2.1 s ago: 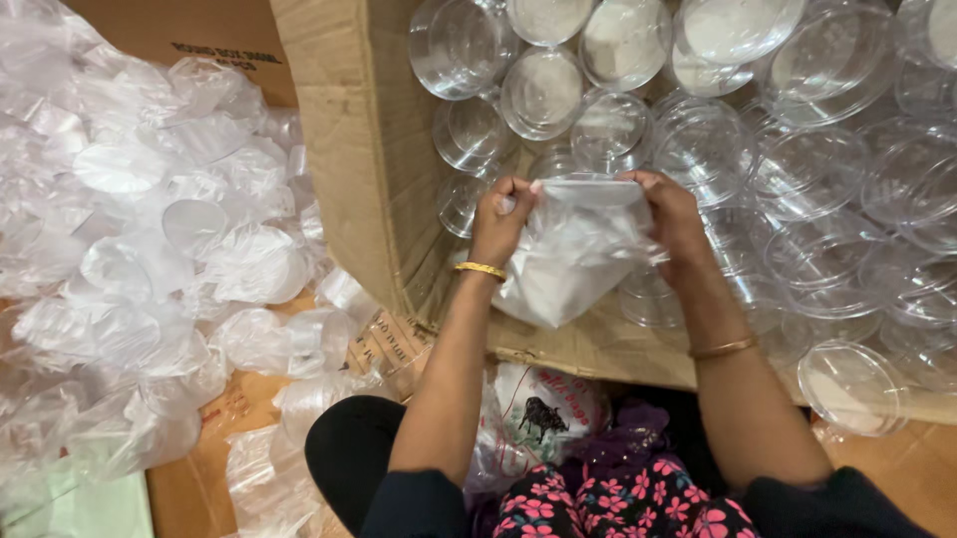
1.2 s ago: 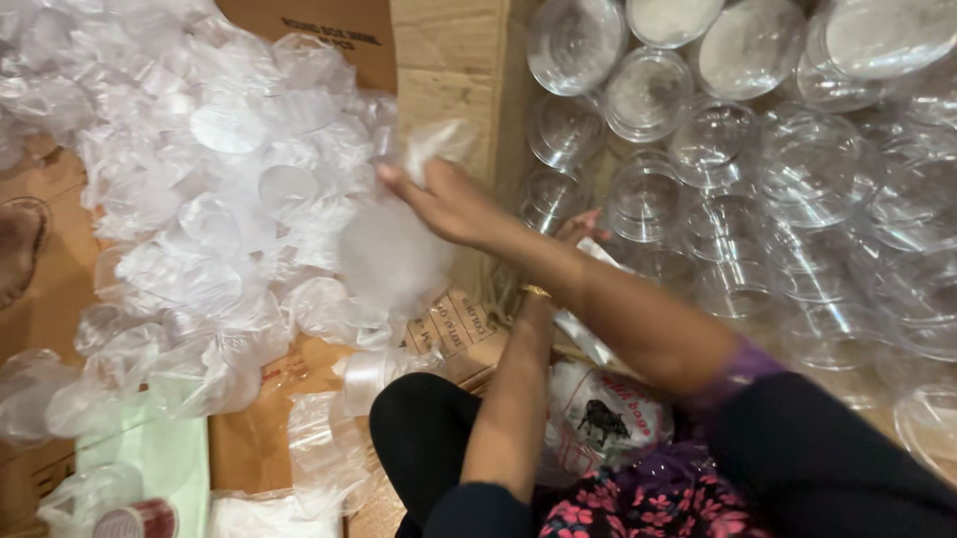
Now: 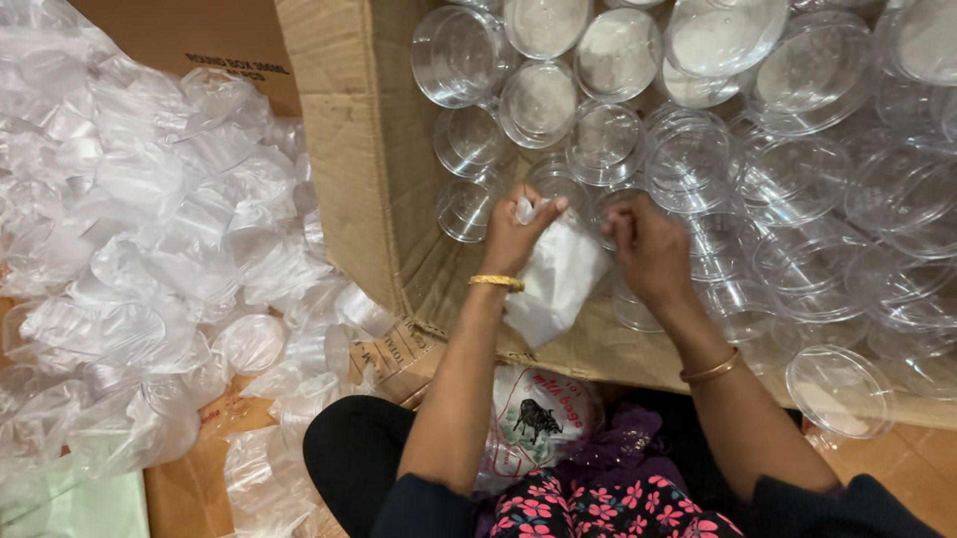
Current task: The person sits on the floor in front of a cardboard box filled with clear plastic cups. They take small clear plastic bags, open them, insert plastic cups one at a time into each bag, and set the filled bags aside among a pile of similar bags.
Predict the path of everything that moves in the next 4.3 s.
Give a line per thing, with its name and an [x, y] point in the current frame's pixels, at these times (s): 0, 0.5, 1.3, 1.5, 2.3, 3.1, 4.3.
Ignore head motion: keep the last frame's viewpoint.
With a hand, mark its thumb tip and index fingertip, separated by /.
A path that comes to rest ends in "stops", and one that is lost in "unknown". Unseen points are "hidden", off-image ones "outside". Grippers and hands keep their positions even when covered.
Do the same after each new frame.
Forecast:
bunch of small plastic bags: [553, 287] [555, 299] [542, 240] [560, 262] hidden [537, 291] [548, 319]
clear plastic bag: hidden [587, 251] [680, 189] [649, 215] [528, 315] hidden hidden
clear plastic cup: hidden hidden hidden [659, 188] [540, 300] hidden hidden
left hand: [565, 206]/[550, 210] [584, 190]/[589, 202] [640, 143]/[631, 123] [611, 160]/[613, 140] [552, 197]/[549, 216] [510, 210]/[531, 213] [517, 212]/[517, 224]
right hand: [611, 212]/[610, 209] [620, 206]/[613, 204] [754, 152]/[746, 143] [720, 173]/[716, 169] [557, 224]/[533, 244] [535, 242]/[545, 212] [676, 216]/[658, 220]

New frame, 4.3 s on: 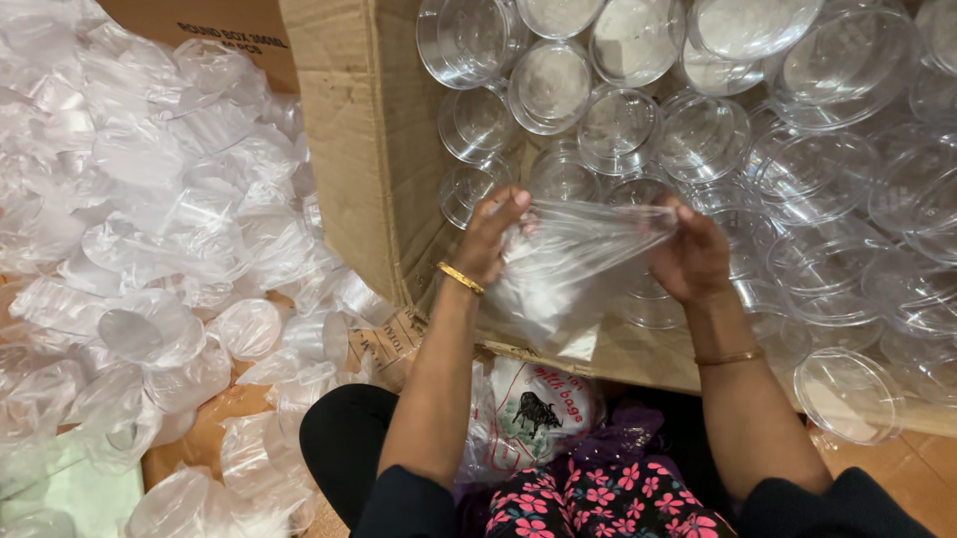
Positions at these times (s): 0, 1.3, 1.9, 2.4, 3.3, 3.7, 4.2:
bunch of small plastic bags: [550, 311] [510, 271] [493, 281] [521, 307] [540, 277] [544, 275] [554, 272]
clear plastic bag: [583, 247] [568, 229] [565, 280] [397, 317] hidden hidden hidden
clear plastic cup: [565, 179] [565, 179] [561, 242] [393, 308] hidden hidden hidden
left hand: [521, 200]/[521, 212] [518, 205]/[522, 182] [521, 232]/[520, 220] [529, 216]/[536, 201] [541, 210]/[549, 207] [568, 209]/[561, 208] [564, 193]/[566, 196]
right hand: [687, 209]/[668, 213] [615, 203]/[618, 196] [599, 208]/[593, 217] [392, 222]/[409, 253] [575, 237]/[574, 223] [598, 218]/[598, 213] [586, 224]/[585, 213]

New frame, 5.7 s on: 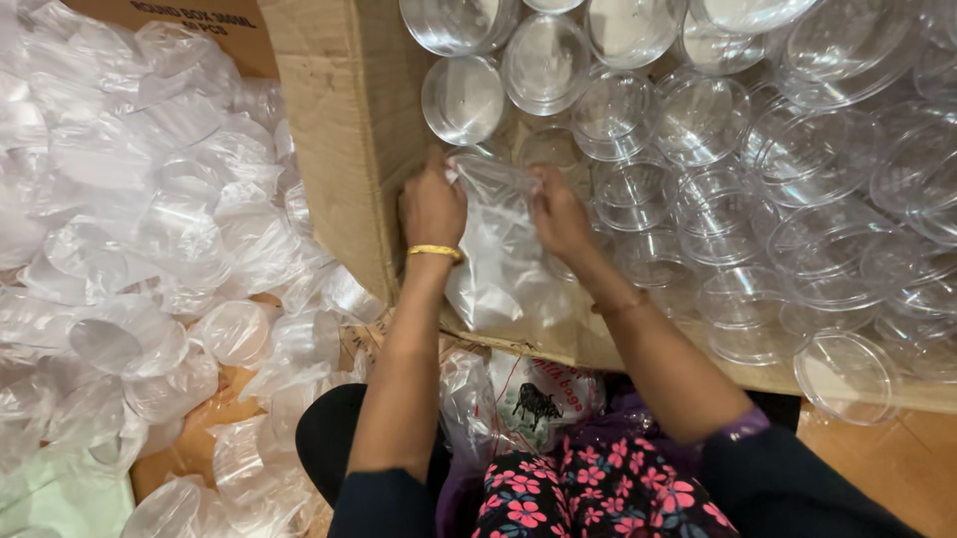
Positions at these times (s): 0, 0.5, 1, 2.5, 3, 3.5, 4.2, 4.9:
bunch of small plastic bags: [486, 284] [506, 277] [509, 294] [543, 264] [541, 288] [476, 282] [489, 276] [499, 284]
clear plastic bag: [501, 224] [576, 240] [581, 240] [254, 62] stops
clear plastic cup: hidden [560, 208] [570, 233] hidden hidden hidden hidden hidden
clear plastic bag: hidden hidden hidden [562, 237] [560, 270] [512, 217] [515, 214] [531, 228]
clear plastic cup: hidden hidden hidden [467, 108] [467, 108] [467, 108] [467, 108] [512, 215]
left hand: [451, 179]/[445, 169] [518, 185]/[526, 172] [515, 218]/[516, 212] [538, 200]/[537, 196] [515, 202]/[526, 204] [458, 179]/[452, 176] [465, 174]/[458, 152] [476, 185]/[475, 189]
right hand: [532, 186]/[527, 167] [602, 189]/[596, 177] [581, 199]/[574, 193] [592, 210]/[591, 202] [608, 210]/[600, 222] [549, 174]/[547, 169] [561, 180]/[551, 163] [551, 179]/[549, 175]

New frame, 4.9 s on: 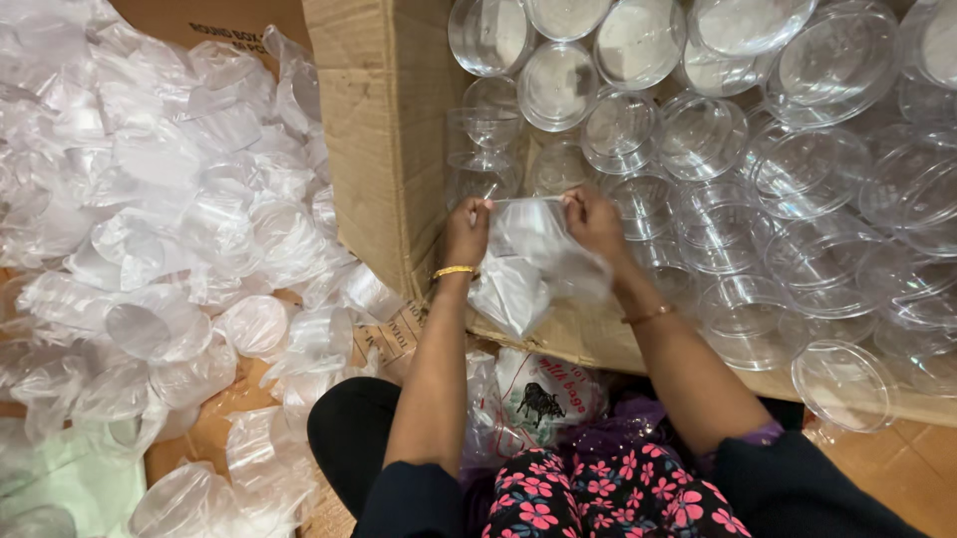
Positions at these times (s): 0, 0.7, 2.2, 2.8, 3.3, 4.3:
bunch of small plastic bags: [508, 296] [545, 265] [509, 284] [489, 283] [493, 290] hidden
clear plastic bag: [541, 242] [372, 255] hidden hidden hidden hidden
clear plastic cup: [523, 227] [362, 263] hidden hidden hidden hidden
clear plastic bag: hidden hidden [559, 223] [511, 203] [562, 247] [542, 297]
clear plastic cup: hidden hidden hidden [507, 146] [533, 226] [546, 312]
left hand: [490, 200]/[489, 204] [476, 206]/[489, 189] [500, 179]/[491, 194] [467, 149]/[466, 148] [494, 218]/[493, 215] [522, 167]/[530, 173]
right hand: [562, 195]/[559, 192] [377, 186]/[387, 215] [633, 167]/[624, 164] [549, 146]/[551, 138] [554, 209]/[548, 205] [520, 247]/[523, 260]

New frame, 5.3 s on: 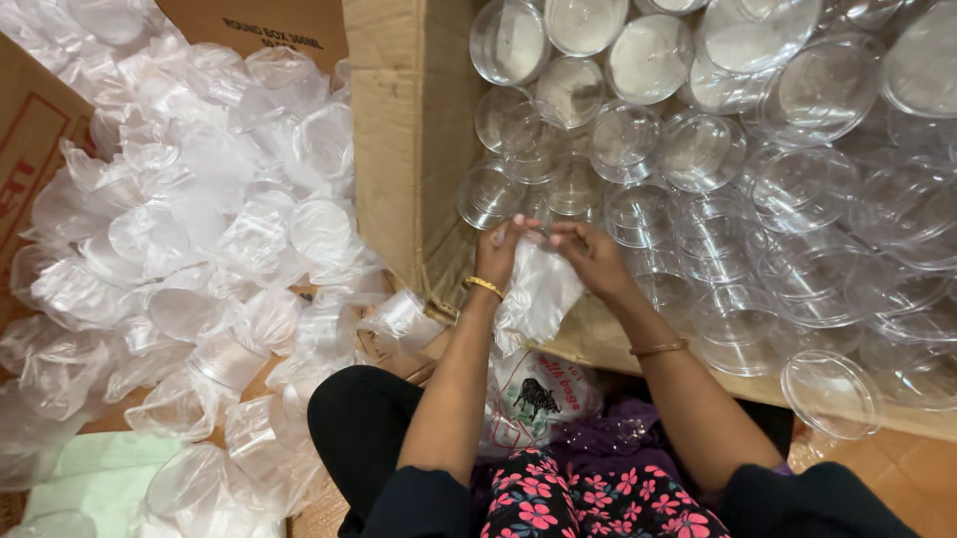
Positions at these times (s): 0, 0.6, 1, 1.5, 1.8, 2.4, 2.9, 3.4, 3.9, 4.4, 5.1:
bunch of small plastic bags: [531, 299] [544, 299] [580, 304] [652, 207] [664, 211] [650, 279] [630, 286] [612, 293] [625, 314] [624, 383] [559, 365]
clear plastic bag: [544, 269] [565, 273] [669, 271] [847, 274] [844, 277] [795, 296] [641, 356] hidden hidden hidden hidden
clear plastic cup: hidden hidden hidden hidden [904, 216] [807, 259] [641, 359] hidden hidden hidden hidden
clear plastic bag: hidden hidden hidden hidden hidden hidden hidden hidden [637, 289] [672, 371] [623, 320]
left hand: [520, 217]/[536, 224] [545, 217]/[551, 226] [615, 220]/[608, 230] [810, 192]/[842, 166] [838, 180]/[864, 161] [770, 207]/[771, 210] [665, 221]/[676, 220] [583, 232]/[595, 232] [634, 247]/[640, 237] [612, 300]/[609, 320] [566, 259]/[566, 245]
right hand: [547, 248]/[547, 237] [601, 232]/[593, 238] [803, 267]/[779, 273] outside outside [879, 263]/[880, 256] [665, 272]/[638, 272] [439, 206]/[426, 178] [665, 267]/[661, 260] [761, 338]/[730, 360] [639, 293]/[644, 275]

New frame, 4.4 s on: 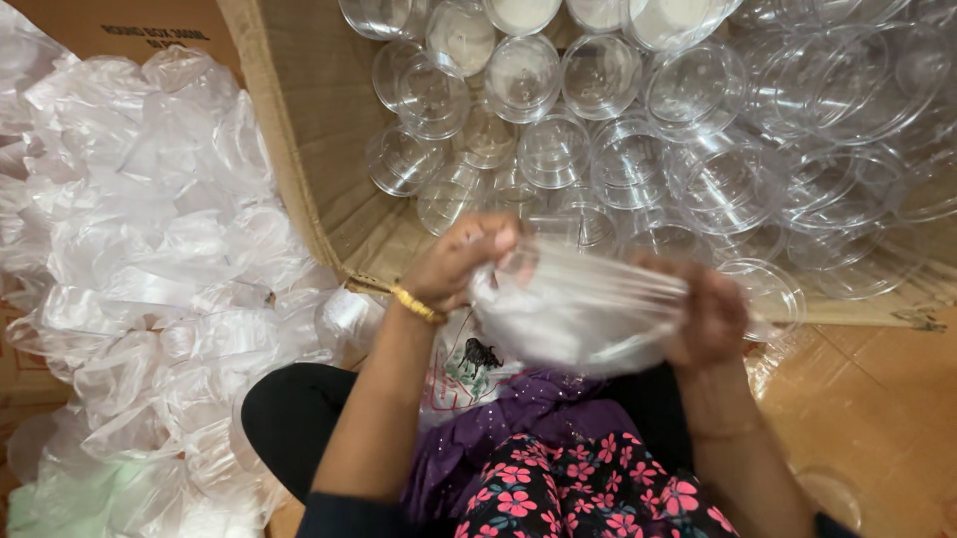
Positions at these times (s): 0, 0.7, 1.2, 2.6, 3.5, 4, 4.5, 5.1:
bunch of small plastic bags: [546, 326] [517, 325] [527, 341] [478, 231] [526, 241] [558, 277] [572, 285] [610, 284]
clear plastic bag: [598, 306] [572, 269] [586, 277] [359, 326] hidden hidden hidden hidden
clear plastic cup: hidden [541, 229] [546, 266] [357, 333] hidden hidden hidden hidden
clear plastic bag: hidden hidden hidden hidden [546, 219] [596, 252] [634, 283] [773, 270]
left hand: [519, 243]/[526, 265] [506, 218]/[506, 204] [507, 262]/[512, 242] [415, 194]/[424, 184] [519, 182]/[525, 170] [580, 177]/[590, 180] [619, 191]/[634, 208] [687, 179]/[657, 179]
right hand: [685, 258]/[659, 286] [580, 238]/[583, 219] [562, 252]/[570, 229] [334, 274]/[348, 261] [565, 194]/[565, 187] [641, 195]/[630, 193] [706, 213]/[698, 207] [841, 203]/[835, 200]

